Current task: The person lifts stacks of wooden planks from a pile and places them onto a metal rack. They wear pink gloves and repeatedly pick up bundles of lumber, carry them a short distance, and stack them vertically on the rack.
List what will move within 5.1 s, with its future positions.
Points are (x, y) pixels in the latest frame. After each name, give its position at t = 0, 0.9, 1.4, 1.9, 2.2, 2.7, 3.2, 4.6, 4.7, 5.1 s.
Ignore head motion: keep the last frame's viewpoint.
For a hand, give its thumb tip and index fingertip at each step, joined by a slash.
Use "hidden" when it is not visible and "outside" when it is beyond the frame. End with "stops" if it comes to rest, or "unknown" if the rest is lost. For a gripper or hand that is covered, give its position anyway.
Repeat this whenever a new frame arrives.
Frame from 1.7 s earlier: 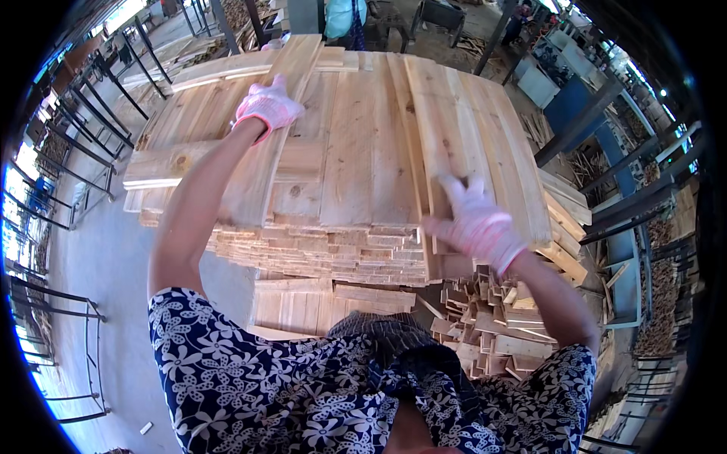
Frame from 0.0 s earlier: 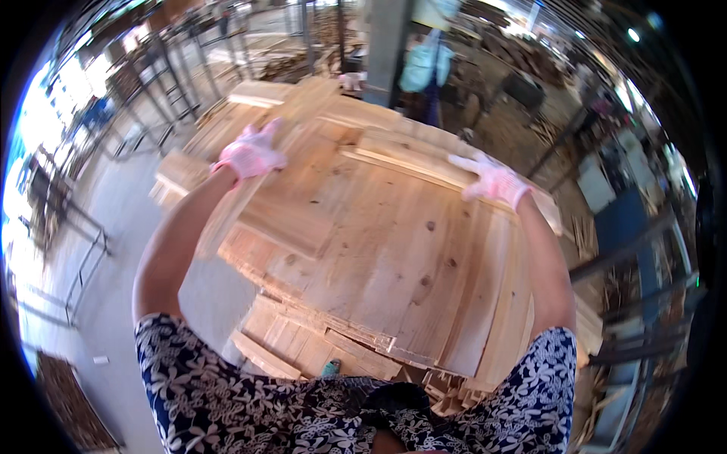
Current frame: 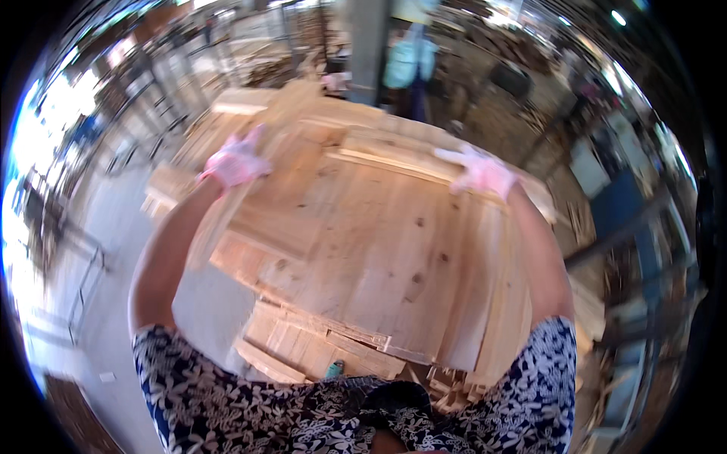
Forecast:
bundle of pale knotty planks: (432, 158) (453, 171) (449, 166) (452, 160) (463, 162) stops
bundle of long tan planks: (250, 157) (260, 149) (252, 157) (221, 179) (215, 268) (313, 361) (379, 377) (382, 394) (373, 372) (431, 311)
left hand: (265, 171)/(259, 127) (268, 173)/(255, 127) (271, 169)/(259, 128) (246, 189)/(226, 131) (236, 300)/(198, 243) (321, 370)/(330, 342) (370, 354)/(382, 342) (362, 378)/(378, 337) (397, 360)/(404, 323) (473, 374)/(470, 343)
right hand: (457, 190)/(437, 150) (459, 197)/(450, 160) (523, 218)/(532, 178) (530, 213)/(540, 171) (539, 255)/(555, 242) (538, 251)/(552, 239) (533, 245)/(551, 235) (444, 402)/(439, 323) (451, 415)/(452, 329) (513, 353)/(518, 303)

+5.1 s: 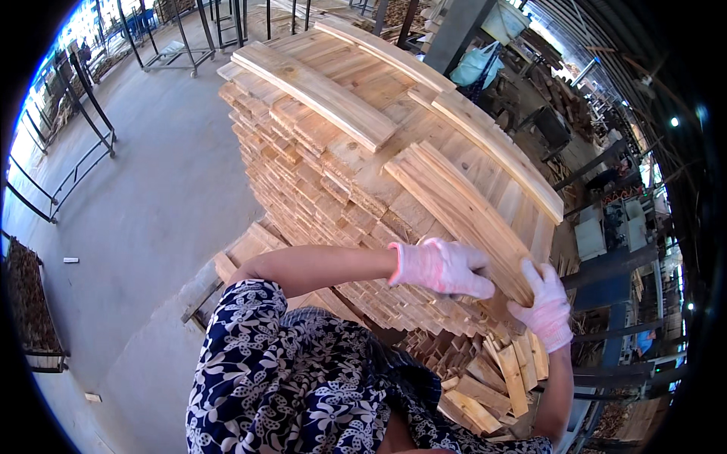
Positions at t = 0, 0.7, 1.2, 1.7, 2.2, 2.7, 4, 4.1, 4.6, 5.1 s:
bundle of long tan planks: (471, 221) (476, 219) (474, 201) (476, 201) (378, 106) stops
whitish planks with dark streaked grain: hidden hidden hidden hidden hidden hidden outside outside outside (344, 452)
left hand: (490, 293)/(485, 275) (437, 231)/(463, 190) (450, 241)/(478, 215) (431, 225)/(454, 196) (400, 390)/(430, 387) (332, 438)/(342, 442) (425, 453)/(434, 452) outside/(440, 452) outside (318, 419)/(313, 418)
right hand: (511, 308)/(526, 260) (514, 290)/(529, 252) (546, 300)/(549, 296) (538, 270)/(546, 262) (407, 423)/(410, 423) outside outside outside outside (293, 441)/(296, 434)

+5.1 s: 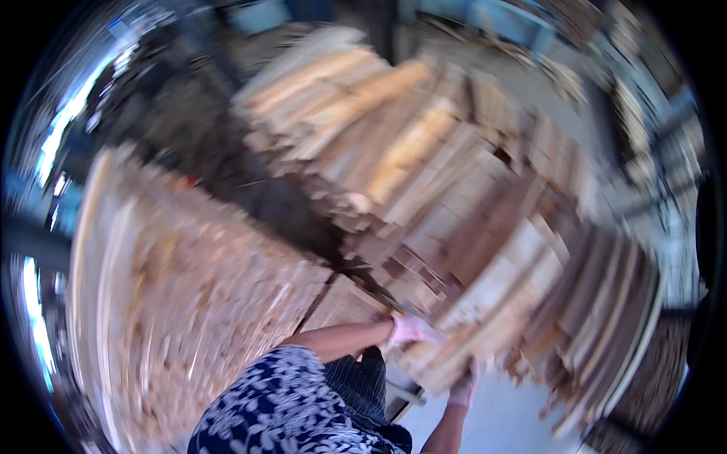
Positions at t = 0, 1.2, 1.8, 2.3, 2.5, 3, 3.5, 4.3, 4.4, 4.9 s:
whitish planks with dark streaked grain: (483, 289) (41, 351) (78, 368) (84, 337) (89, 342) (89, 357) (94, 413) (110, 425) (107, 429) (117, 412)
orange-brown planks: hidden (25, 301) (77, 311) (90, 305) (90, 305) (84, 321) (101, 243) (98, 404) (97, 395) (94, 439)
pale cream planks: (505, 312) (39, 290) (68, 319) (54, 308) (71, 262) (92, 216) stops
left hand: (436, 336)/(441, 333) (76, 399)/(91, 369) (87, 376)/(92, 369) (70, 331)/(65, 325) (72, 332)/(68, 329) (63, 346)/(67, 339) (68, 406)/(66, 389) (85, 406)/(77, 395) (86, 410)/(77, 401) (101, 400)/(96, 393)
right hand: (474, 354)/(467, 346) (69, 309)/(84, 272) (73, 319)/(53, 273) (53, 312)/(53, 276) (64, 244)/(72, 232) (83, 310)/(76, 267) (108, 227)/(93, 202) (81, 350)/(73, 316) (89, 346)/(80, 314) (82, 380)/(71, 354)

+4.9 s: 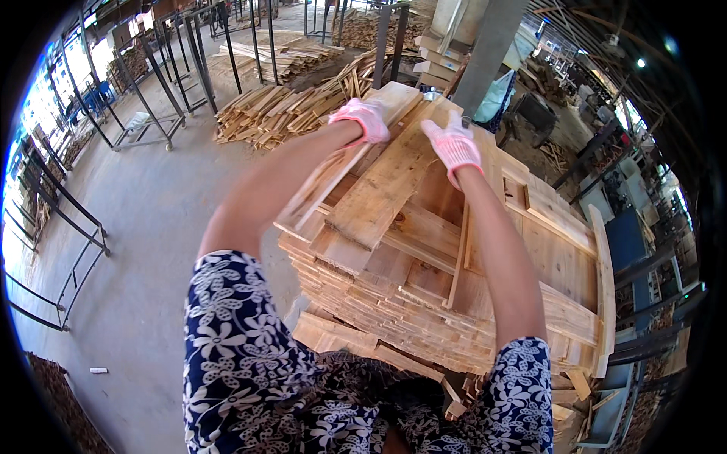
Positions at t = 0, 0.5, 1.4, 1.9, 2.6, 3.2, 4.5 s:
whitish planks with dark streaked grain: (346, 153) (345, 158) (337, 155) (334, 152) (322, 127) (305, 135) (318, 148)
wide yellowish speckled planks: (395, 173) (394, 182) (370, 166) stops
orange-brown planks: (475, 221) (475, 221) (475, 219) (417, 192) (400, 181) stops
pale cream planks: (605, 286) (605, 286) (605, 286) (605, 286) (604, 282) (600, 305) (443, 208)
left hand: (377, 138)/(371, 120) (381, 131)/(369, 116) (369, 116)/(350, 123) (370, 115)/(348, 119) (339, 116)/(327, 110) (314, 124)/(312, 118) (349, 120)/(343, 117)
right hand: (423, 125)/(449, 117) (393, 134)/(424, 129) (472, 164)/(489, 161) (430, 142)/(449, 138) (591, 296)/(609, 282) (591, 318)/(611, 304) (446, 168)/(454, 171)

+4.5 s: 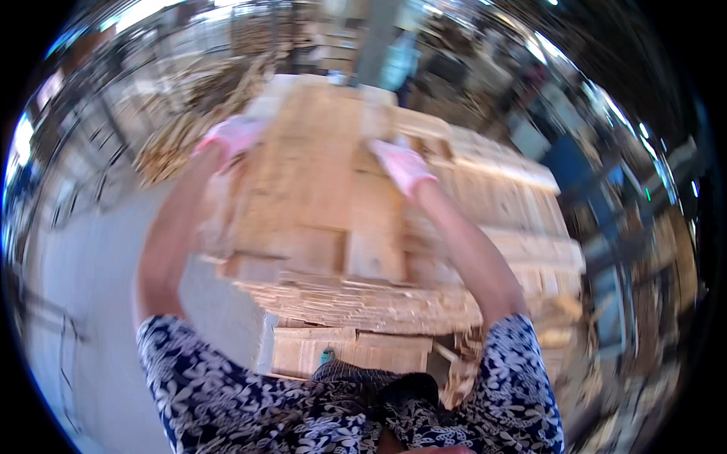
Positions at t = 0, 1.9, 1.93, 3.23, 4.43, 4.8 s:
whitish planks with dark streaked grain: (236, 165) hidden hidden hidden (260, 133) (260, 133)
pale cream planks: (376, 187) hidden hidden hidden (406, 173) (406, 173)
wide pinkish planks: hidden outside outside outside (570, 250) (510, 225)
light tan planks: hidden outside outside outside (579, 229) (548, 224)
tan and brown planks: hidden outside outside outside (595, 231) (560, 219)
left hand: (258, 127)/(252, 125) outside outside outside (579, 279)/(561, 256) (528, 244)/(502, 205)
right hand: (369, 146)/(377, 146) outside outside outside (607, 227)/(593, 218) (562, 205)/(566, 192)

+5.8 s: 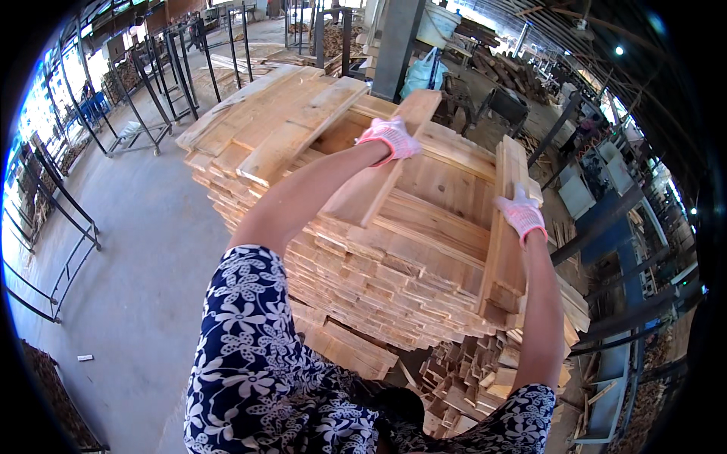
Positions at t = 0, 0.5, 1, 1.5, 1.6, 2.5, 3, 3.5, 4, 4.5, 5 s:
wide pinkish planks: (384, 159) (337, 153) (344, 160) (344, 160) (344, 160) (344, 160) (344, 160) hidden hidden hidden hidden
light tan planks: (503, 229) (464, 205) (394, 177) (388, 177) (388, 177) (388, 177) (388, 177) hidden hidden hidden hidden
tan and brown planks: (512, 225) (464, 175) (501, 217) (506, 218) (509, 220) (460, 208) (412, 190) (409, 186) hidden hidden hidden
left hand: (408, 153)/(392, 131) (359, 136)/(357, 117) (239, 113)/(247, 108) (236, 112)/(239, 112) (235, 110)/(235, 113) (230, 109)/(235, 109) (232, 112)/(236, 108) (281, 80)/(286, 67) (475, 355)/(499, 357) outside outside
right hand: (497, 202)/(519, 185) (451, 152)/(471, 147) (376, 139)/(405, 140) (497, 214)/(529, 201) (498, 217)/(530, 208) (451, 192)/(479, 172) (412, 146)/(439, 144) (409, 144)/(434, 138) outside unknown

